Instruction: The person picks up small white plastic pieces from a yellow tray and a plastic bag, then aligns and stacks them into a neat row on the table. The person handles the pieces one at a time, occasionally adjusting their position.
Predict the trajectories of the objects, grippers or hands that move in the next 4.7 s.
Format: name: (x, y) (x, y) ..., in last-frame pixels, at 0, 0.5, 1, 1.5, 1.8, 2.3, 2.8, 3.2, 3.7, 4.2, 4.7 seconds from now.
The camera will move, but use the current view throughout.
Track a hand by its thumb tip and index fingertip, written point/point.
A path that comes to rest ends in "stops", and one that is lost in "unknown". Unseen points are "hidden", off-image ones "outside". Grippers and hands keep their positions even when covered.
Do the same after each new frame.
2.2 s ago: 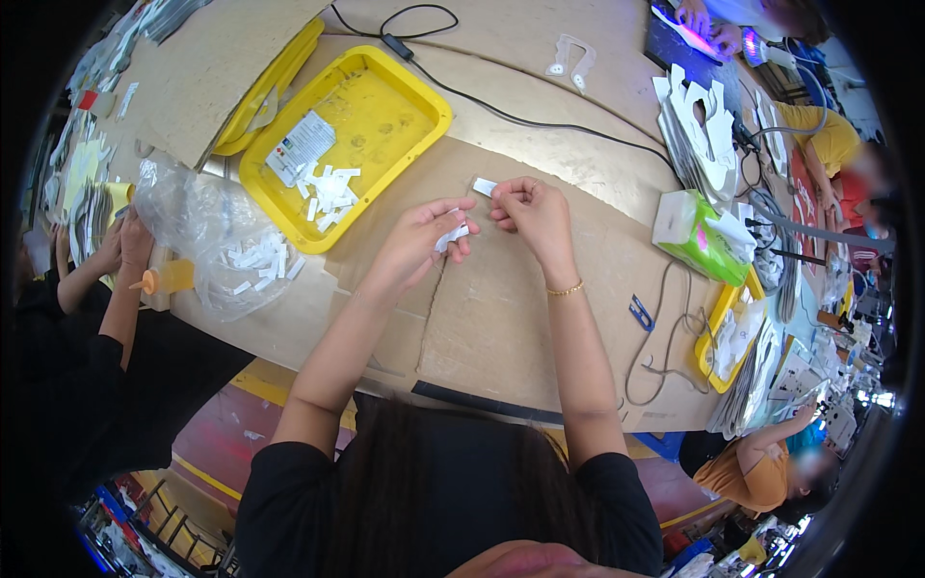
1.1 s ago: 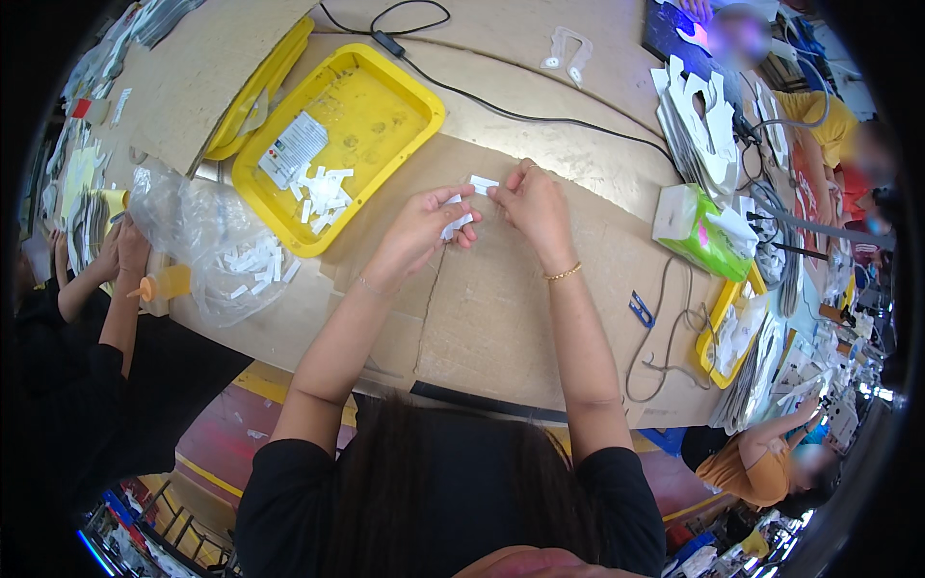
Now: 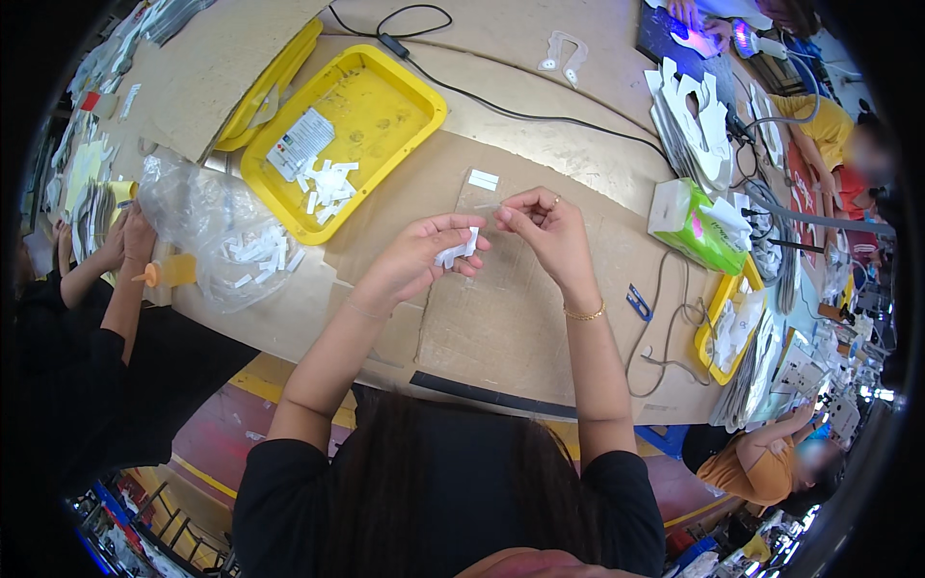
bunch of small white plastic strips: (457, 251) (454, 255) (444, 235) (450, 235) (456, 231) (462, 230) (472, 232) (458, 222) (439, 226) (438, 226) (450, 241)
small white plastic strip: (473, 238) (494, 231) (483, 199) (474, 190) (478, 190) stops
small white plastic strip: hidden hidden hidden hidden hidden hidden hidden (486, 229) (471, 203) stops
left hand: (468, 229)/(484, 222) (477, 230)/(483, 236) (463, 220)/(468, 217) (467, 217)/(468, 199) (473, 216)/(472, 196) (468, 210)/(474, 193) (481, 229)/(479, 190) (464, 220)/(458, 184) (443, 219)/(443, 196) (444, 220)/(445, 196) (459, 236)/(463, 209)
right hand: (504, 214)/(503, 205) (520, 231)/(519, 219) (496, 200)/(496, 210) (489, 190)/(493, 202) (491, 190)/(494, 201) (507, 196)/(520, 201) (493, 235)/(501, 231) (499, 229)/(507, 228) (485, 208)/(492, 210) stops

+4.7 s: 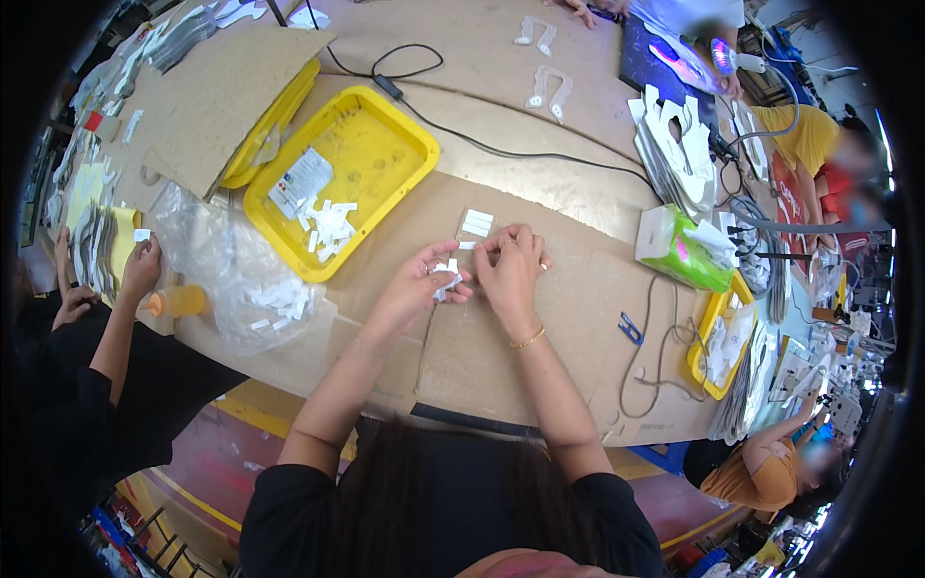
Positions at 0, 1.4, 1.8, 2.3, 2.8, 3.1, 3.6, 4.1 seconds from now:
bunch of small white plastic strips: (445, 277) (450, 315) (450, 307) (448, 307) (452, 307) (452, 306) (451, 308) (453, 299)
clear U-shaped plastic piece: (549, 91) (549, 91) (549, 91) (549, 91) (551, 95) (560, 90) (571, 105) (572, 104)
clear U-shaped plastic piece: (536, 35) (572, 56) (577, 56) stops
left hand: (454, 272)/(457, 245) (454, 318)/(469, 297) (455, 310)/(468, 289) (454, 308)/(465, 287) (459, 309)/(469, 289) (457, 307)/(468, 288) (457, 306)/(466, 290) (459, 296)/(470, 277)
right hand: (479, 250)/(490, 251) (585, 49)/(575, 51) (593, 51)/(577, 49) (599, 44)/(586, 43) (575, 90)/(563, 92) (587, 91)/(575, 95) (587, 106)/(577, 109) (536, 168)/(526, 160)

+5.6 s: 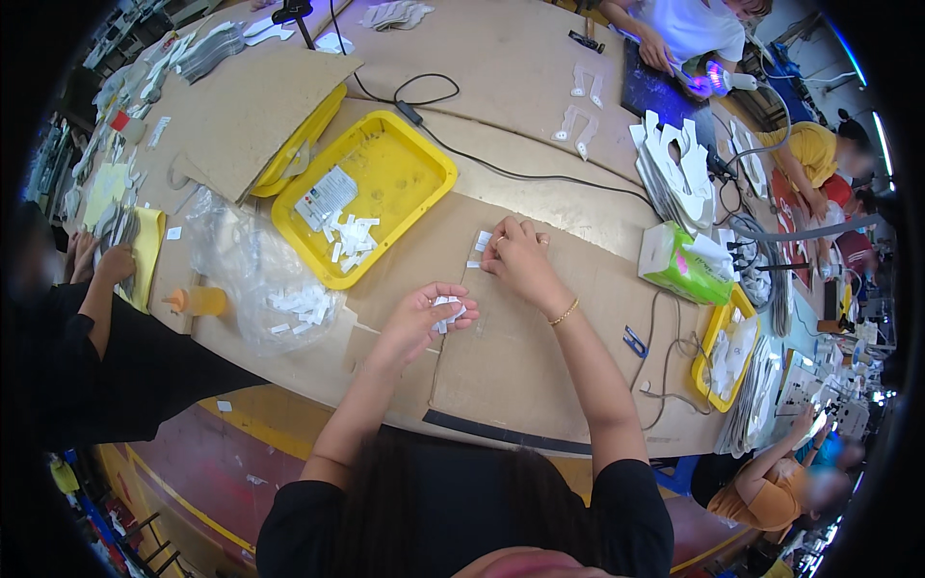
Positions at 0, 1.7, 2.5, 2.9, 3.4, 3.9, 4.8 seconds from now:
bunch of small white plastic strips: (449, 312) (460, 352) (455, 304) (462, 303) (461, 300) (471, 313) (451, 303)
small white plastic strip: (474, 264) (507, 350) (480, 254) stops
small white plastic strip: hidden hidden hidden hidden hidden (487, 310) (484, 262)
left hand: (458, 303)/(463, 293) (496, 353)/(492, 355) (475, 277)/(478, 266) (482, 277)/(481, 260) (478, 276)/(478, 258) (479, 313)/(474, 260) (463, 284)/(467, 272)
right hand: (489, 268)/(494, 260) (521, 349)/(519, 348) (494, 259)/(497, 268) (496, 260)/(501, 267) (530, 254)/(533, 259) (496, 308)/(492, 285) (499, 268)/(499, 277)

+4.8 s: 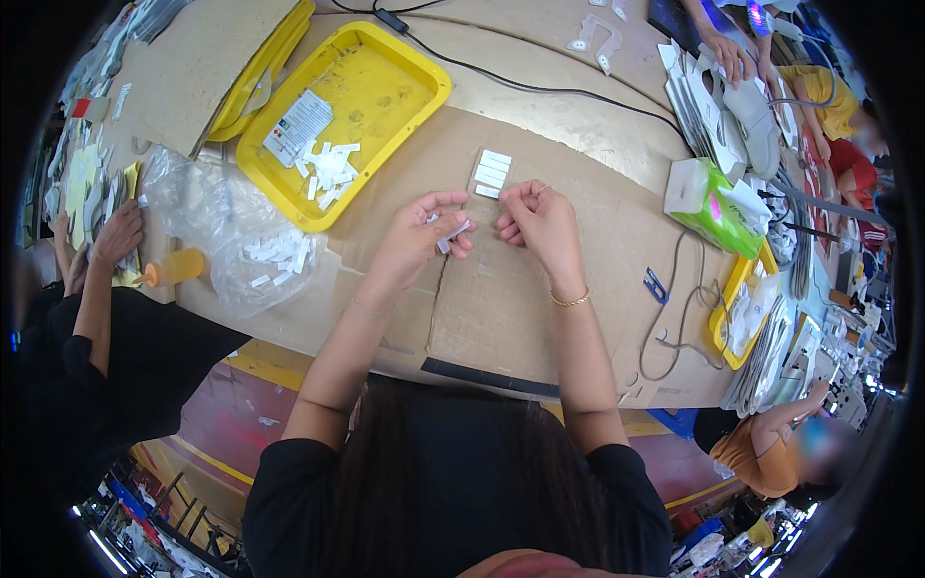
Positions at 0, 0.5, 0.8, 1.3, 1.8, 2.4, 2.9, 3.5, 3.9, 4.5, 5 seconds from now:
bunch of small white plastic strips: (449, 236) (462, 234) (469, 239) (472, 239) (454, 252) (459, 263) (463, 287) (463, 268) (461, 268) (460, 262) (464, 253)
small white plastic strip: hidden hidden hidden hidden hidden (482, 251) (504, 262) (502, 258) (510, 270) (520, 265) (487, 221)
left hand: (462, 214)/(467, 199) (474, 213)/(477, 192) (481, 216)/(484, 193) (488, 218)/(484, 192) (466, 221)/(466, 189) (488, 234)/(484, 201) (492, 248)/(496, 264) (504, 271)/(497, 272) (498, 260)/(505, 271) (501, 255)/(500, 263) (463, 220)/(464, 214)
right hand: (505, 194)/(505, 204) (502, 191)/(503, 201) (504, 193)/(504, 201) (520, 192)/(530, 198) (493, 230)/(497, 217) (495, 252)/(504, 244) (532, 272)/(526, 270) (521, 266)/(521, 270) (523, 276)/(528, 279) (536, 266)/(535, 270) (502, 225)/(502, 233)

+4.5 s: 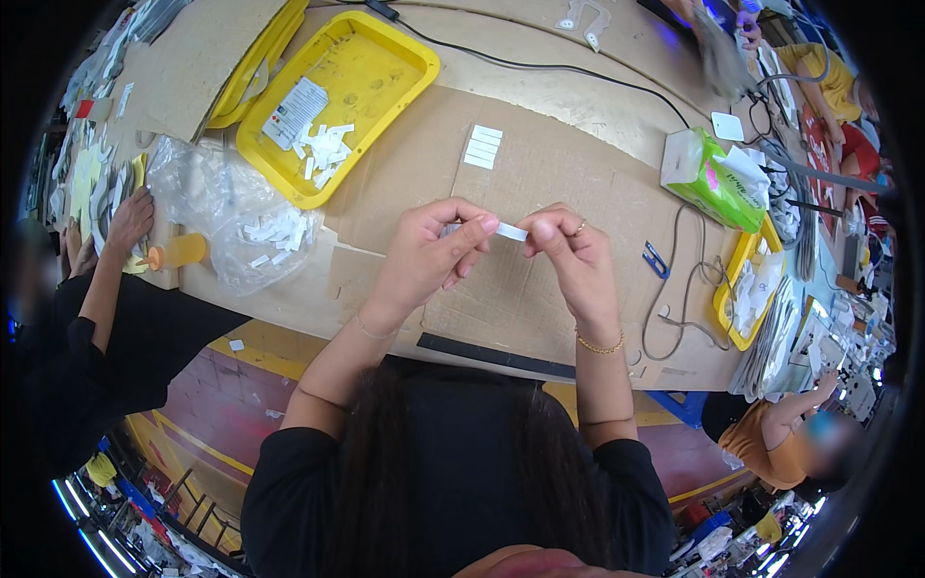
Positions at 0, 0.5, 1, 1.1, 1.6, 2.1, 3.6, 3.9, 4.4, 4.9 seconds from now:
bunch of small white plastic strips: (449, 230) (456, 224) (461, 221) (463, 221) (466, 224) (467, 225) (447, 219) (434, 209) (429, 201) (440, 211)
small white plastic strip: (510, 231) (480, 194) (477, 172) stops
small white plastic strip: hidden hidden hidden hidden hidden hidden (482, 215) (481, 210) (474, 181) (477, 179)
left hand: (490, 221)/(490, 230) (455, 193)/(456, 189) (472, 199)/(472, 180) (474, 200)/(472, 179) (480, 203)/(474, 176) (481, 209)/(473, 178) (475, 222)/(481, 212) (465, 206)/(465, 210) (458, 192)/(459, 188) (468, 206)/(467, 183)
right hand: (526, 232)/(526, 236) (494, 198)/(496, 206) (494, 178)/(494, 186) (493, 178)/(494, 187) (494, 177)/(493, 185) (501, 170)/(525, 173) (500, 220)/(501, 222) (497, 215)/(494, 219) (492, 181)/(489, 192) (494, 181)/(493, 191)

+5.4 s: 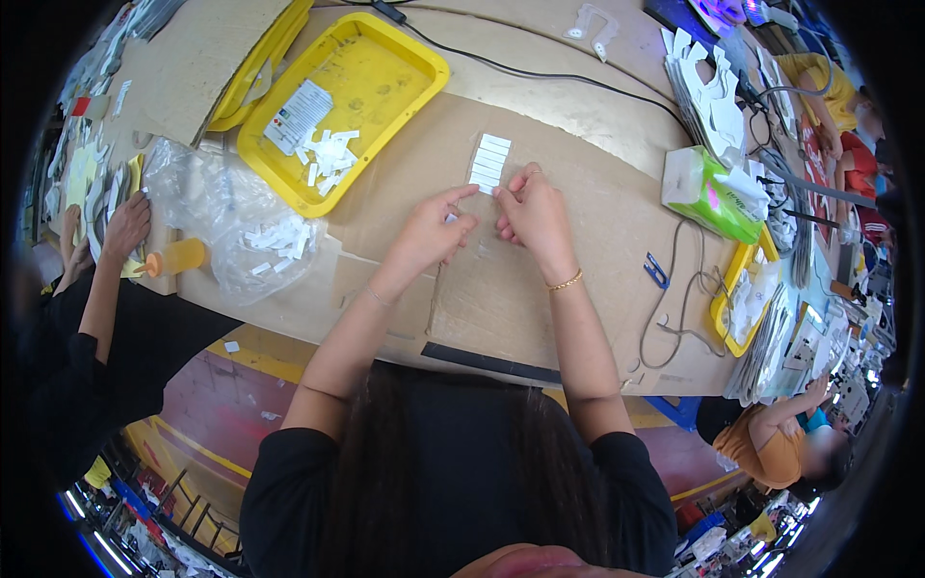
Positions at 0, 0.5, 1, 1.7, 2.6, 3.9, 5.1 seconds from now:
bunch of small white plastic strips: (451, 218) (462, 245) (450, 246) (450, 263) (444, 220) (459, 248) (448, 259)
small white plastic strip: hidden hidden (500, 241) (499, 237) (477, 195) (485, 197) (485, 197)
left hand: (478, 212)/(477, 192) (468, 195)/(485, 196) (468, 221)/(473, 226) (479, 228)/(482, 241) (466, 217)/(470, 205) (467, 197)/(480, 189) (477, 228)/(475, 238)
right hand: (506, 193)/(514, 194) (480, 238)/(489, 232) (517, 231)/(519, 229) (511, 235)/(506, 225) (496, 199)/(492, 207) (479, 230)/(482, 221) (495, 236)/(499, 223)

